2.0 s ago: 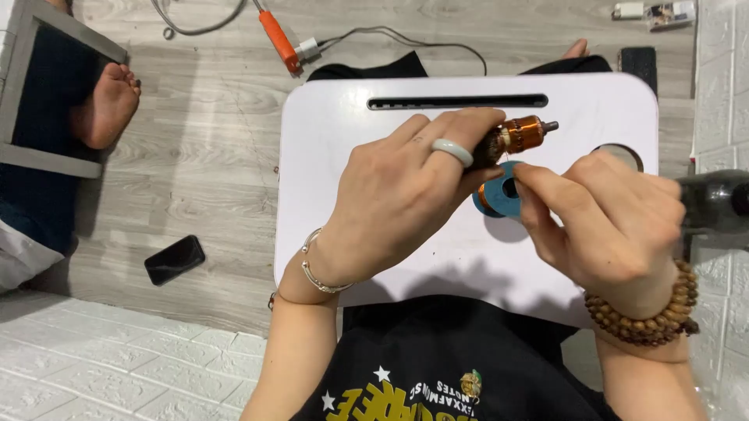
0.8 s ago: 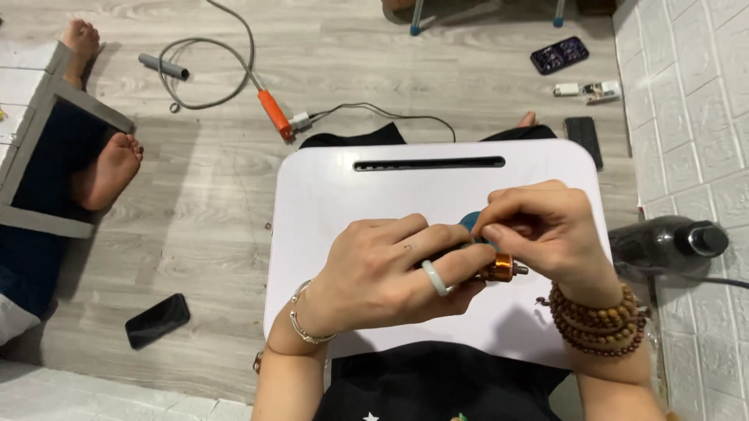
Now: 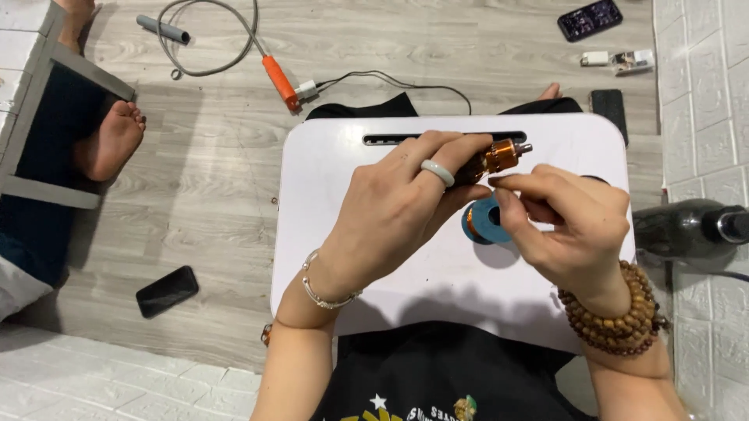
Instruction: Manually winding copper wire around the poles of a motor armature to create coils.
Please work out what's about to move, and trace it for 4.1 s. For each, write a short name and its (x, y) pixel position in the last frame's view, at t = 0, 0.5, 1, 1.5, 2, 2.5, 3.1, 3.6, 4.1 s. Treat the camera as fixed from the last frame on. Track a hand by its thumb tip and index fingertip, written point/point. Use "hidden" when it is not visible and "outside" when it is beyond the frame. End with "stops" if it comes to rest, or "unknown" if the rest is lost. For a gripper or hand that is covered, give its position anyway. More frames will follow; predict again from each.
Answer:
copper-wound motor armature: (482, 161) (496, 201) (509, 213) (525, 234) (490, 172) (489, 185) (495, 213) (511, 233) (482, 176)
thin copper wire strand: (489, 179) (544, 178) (505, 181) (511, 194) (494, 192) (535, 187) (532, 182) hidden hidden
left hand: (484, 183)/(487, 136) (475, 185)/(493, 167) (490, 197)/(489, 196) (520, 231)/(521, 215) (495, 191)/(492, 149) (484, 193)/(478, 165) (494, 213)/(474, 196) (494, 233)/(511, 209) (488, 199)/(486, 148)
right hand: (500, 187)/(502, 189) (513, 183)/(518, 176) (529, 184)/(524, 182) (520, 182)/(522, 187) (503, 189)/(507, 188) (515, 196)/(513, 196) (514, 183)/(510, 190) (500, 194)/(498, 201) (496, 188)/(499, 193)

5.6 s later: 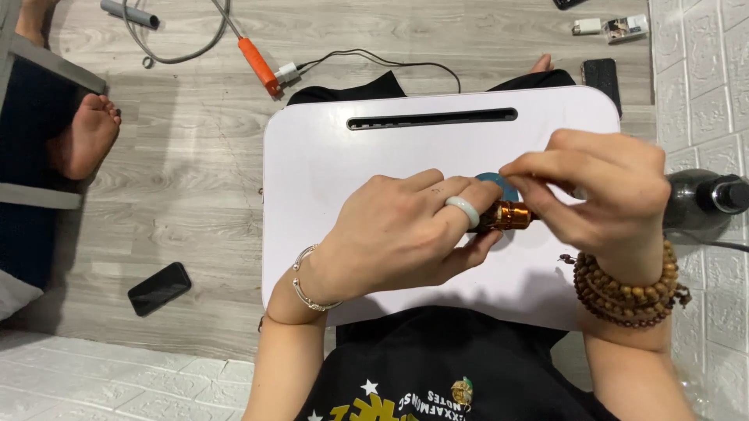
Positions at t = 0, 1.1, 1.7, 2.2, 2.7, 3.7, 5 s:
copper-wound motor armature: (494, 216) (462, 143) (467, 147) (465, 149) (461, 145) (472, 157) (488, 186)
left hand: (498, 229)/(485, 191) (476, 165)/(473, 110) (469, 169)/(496, 113) (469, 169)/(485, 117) (479, 167)/(476, 117) (491, 175)/(493, 130) (487, 199)/(473, 161)
right hand: (507, 167)/(510, 166) (505, 156)/(506, 163) (500, 172)/(494, 169) (497, 174)/(493, 171) (508, 165)/(506, 169) (509, 164)/(506, 157) (515, 179)/(516, 171)

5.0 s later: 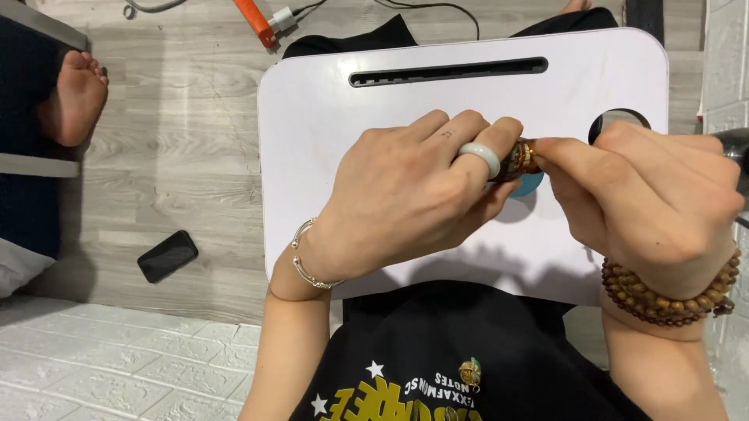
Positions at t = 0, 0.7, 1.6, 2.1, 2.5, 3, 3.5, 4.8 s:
copper-wound motor armature: (515, 160) (528, 197) (547, 172) (488, 128) (489, 123) (491, 118) (510, 168) (521, 204)
left hand: (513, 175)/(498, 129) (514, 206)/(517, 161) (513, 176)/(557, 146) (490, 142)/(526, 97) (489, 139)/(526, 93) (499, 140)/(531, 77) (514, 186)/(555, 136) (524, 229)/(571, 164)
right hand: (550, 153)/(551, 141) (544, 154)/(551, 159) (542, 134)/(536, 132) (525, 127)/(535, 119) (532, 121)/(540, 128) (533, 132)/(531, 134) (551, 131)/(530, 119) (523, 129)/(511, 136)

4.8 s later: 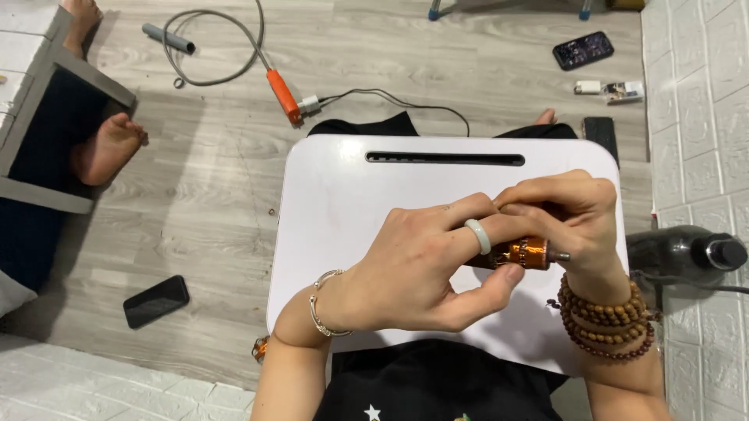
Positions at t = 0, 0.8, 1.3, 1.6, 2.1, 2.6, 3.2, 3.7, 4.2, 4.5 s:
copper-wound motor armature: (508, 251) (478, 185) (478, 186) (476, 190) (498, 242) (500, 214) (480, 207) (478, 217) (509, 252) (507, 233)
thin copper wire strand: hidden (498, 200) (520, 197) (513, 206) (527, 216) (541, 226) (542, 180) hidden hidden hidden
left hand: (511, 271)/(542, 225) (490, 200)/(504, 161) (488, 196)/(509, 163) (468, 180)/(515, 177) (512, 249)/(537, 236) (511, 228)/(512, 198) (490, 217)/(504, 187) (489, 233)/(495, 198) (512, 271)/(518, 216) (510, 249)/(508, 215)
right hand: (508, 202)/(499, 207) (513, 202)/(504, 197) (532, 208)/(529, 204) (525, 220)/(525, 212) (545, 250)/(519, 186) (557, 212)/(554, 218) (566, 172)/(566, 173) (537, 182)/(544, 118) (528, 219)/(523, 223) (546, 210)/(546, 210)

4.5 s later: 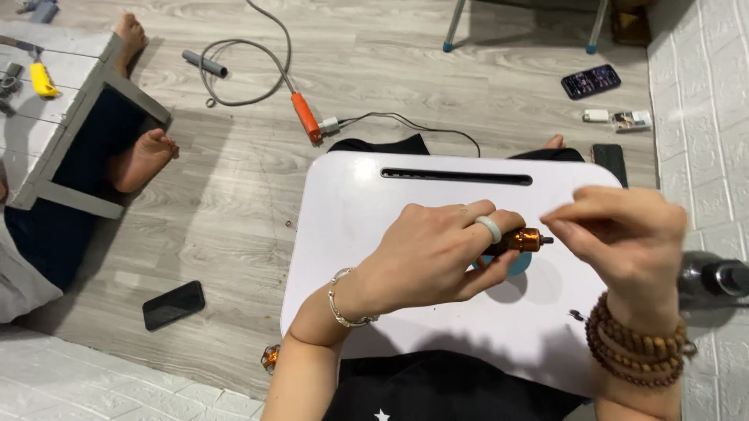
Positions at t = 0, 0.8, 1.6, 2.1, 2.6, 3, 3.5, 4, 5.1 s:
copper-wound motor armature: (510, 241) (492, 239) (419, 179) (496, 230) (516, 242) (463, 186) (452, 198) (451, 234) (470, 197)
thin copper wire strand: hidden (579, 218) (521, 177) (540, 204) (566, 241) (529, 233) (515, 192) (499, 179) (516, 246)
left hand: (513, 255)/(512, 224) (497, 253)/(498, 220) (432, 190)/(439, 160) (511, 246)/(519, 212) (521, 257)/(522, 223) (470, 199)/(479, 169) (451, 207)/(475, 183) (458, 242)/(481, 222) (482, 207)/(491, 183)
right hand: (547, 221)/(547, 221) (632, 207)/(642, 214) (553, 176)/(555, 184) (533, 228)/(521, 217) (582, 229)/(575, 228) (564, 250)/(556, 250) (533, 184)/(530, 189) (533, 151)/(530, 159) (543, 261)/(538, 259)

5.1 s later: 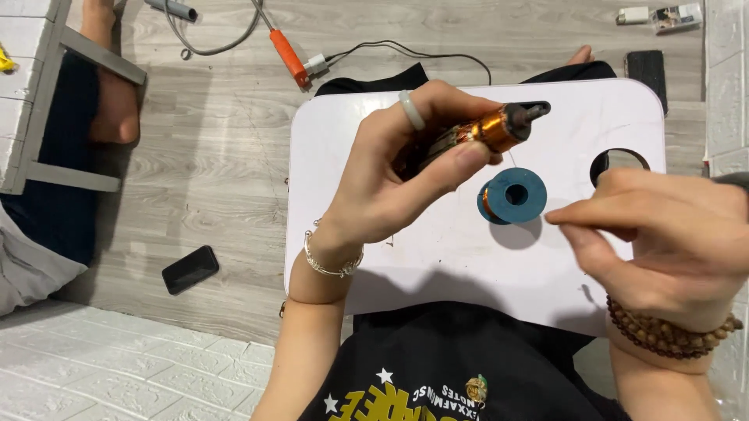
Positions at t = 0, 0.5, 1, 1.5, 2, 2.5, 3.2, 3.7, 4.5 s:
copper-wound motor armature: (466, 138) (487, 158) (491, 146) (495, 157) (513, 168) (520, 214) (538, 233) (542, 191) (527, 150)
thin copper wire strand: (529, 193) (553, 213) (594, 100) (584, 98) (598, 100) (562, 144) (552, 151) (539, 124) (541, 170)
left hand: (482, 152)/(495, 116) (504, 170)/(517, 131) (510, 162)/(519, 114) (499, 187)/(517, 111) (503, 191)/(514, 144) (509, 221)/(497, 185) (523, 235)/(527, 196) (538, 195)/(545, 171) (503, 151)/(519, 129)
right hand: (563, 209)/(557, 207) (545, 236)/(590, 139) (542, 173)/(541, 165) (562, 184)/(544, 180) (538, 189)/(534, 180) (549, 201)/(537, 189) (572, 220)/(548, 213) (560, 164)/(547, 166) (564, 172)/(546, 164)

